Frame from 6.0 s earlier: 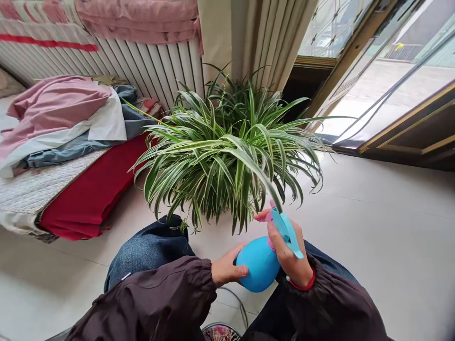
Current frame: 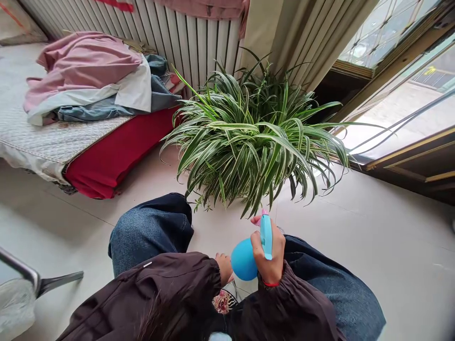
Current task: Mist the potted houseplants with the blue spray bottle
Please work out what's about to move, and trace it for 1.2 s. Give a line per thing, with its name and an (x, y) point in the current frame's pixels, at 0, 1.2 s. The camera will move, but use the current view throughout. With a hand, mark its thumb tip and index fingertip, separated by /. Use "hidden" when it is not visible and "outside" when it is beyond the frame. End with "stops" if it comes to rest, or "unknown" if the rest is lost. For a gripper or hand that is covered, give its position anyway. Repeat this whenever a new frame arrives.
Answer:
blue spray bottle: (252, 252) (301, 255)
right hand: (256, 233)/(253, 224) (307, 236)/(300, 225)

